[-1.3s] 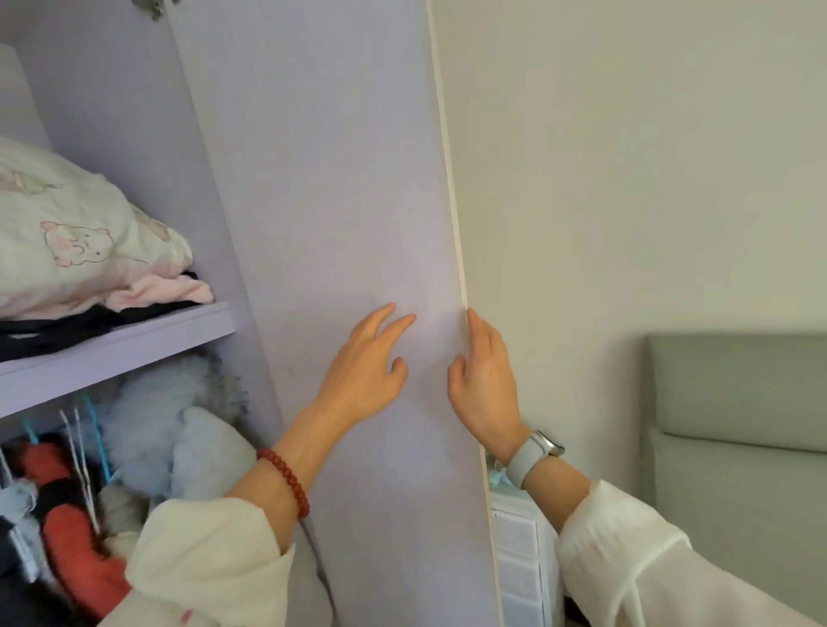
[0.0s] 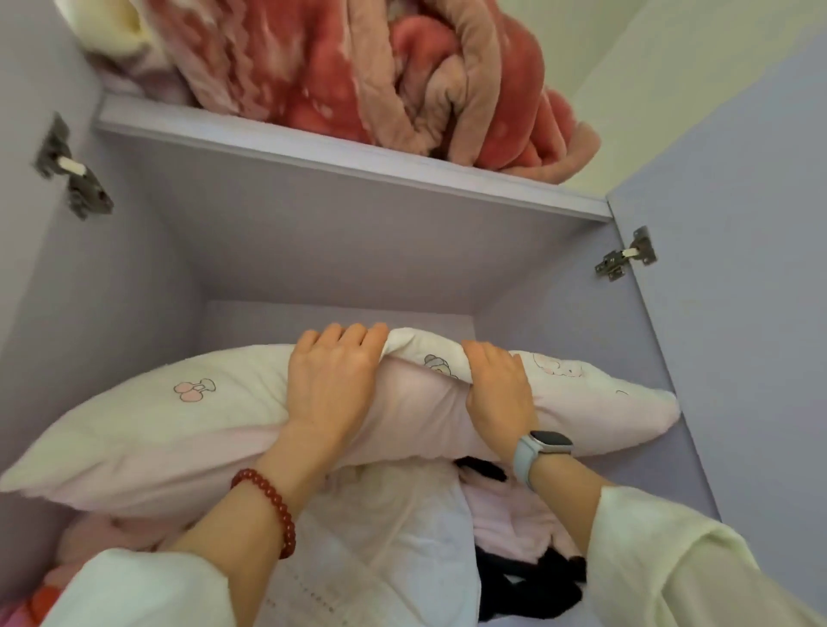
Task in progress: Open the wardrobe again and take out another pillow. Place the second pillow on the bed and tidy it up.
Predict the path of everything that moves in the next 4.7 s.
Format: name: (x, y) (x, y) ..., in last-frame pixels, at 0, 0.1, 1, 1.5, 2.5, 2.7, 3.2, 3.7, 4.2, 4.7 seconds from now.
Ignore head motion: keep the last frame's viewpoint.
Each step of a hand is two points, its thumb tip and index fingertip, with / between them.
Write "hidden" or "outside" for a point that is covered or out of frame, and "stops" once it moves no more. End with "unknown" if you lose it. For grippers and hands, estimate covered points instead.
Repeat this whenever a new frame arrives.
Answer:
white and pink cartoon-print pillow: (381, 407) (400, 388) hidden hidden hidden hidden hidden hidden hidden hidden
left hand: (356, 363)/(370, 355) (355, 317)/(369, 312) outside unknown
right hand: (487, 380)/(461, 351) (499, 345)/(472, 318) unknown

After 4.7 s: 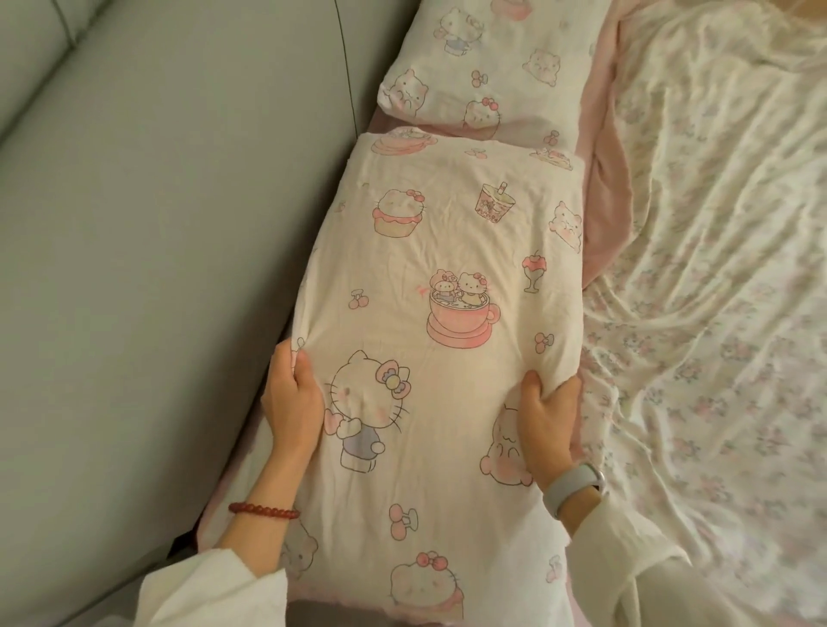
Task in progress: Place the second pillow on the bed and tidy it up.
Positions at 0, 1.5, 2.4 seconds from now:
left hand: (296, 353)/(309, 349) (321, 337)/(293, 314) (343, 299)/(313, 282)
right hand: (534, 370)/(548, 367) (493, 329)/(553, 314) (506, 335)/(536, 338)

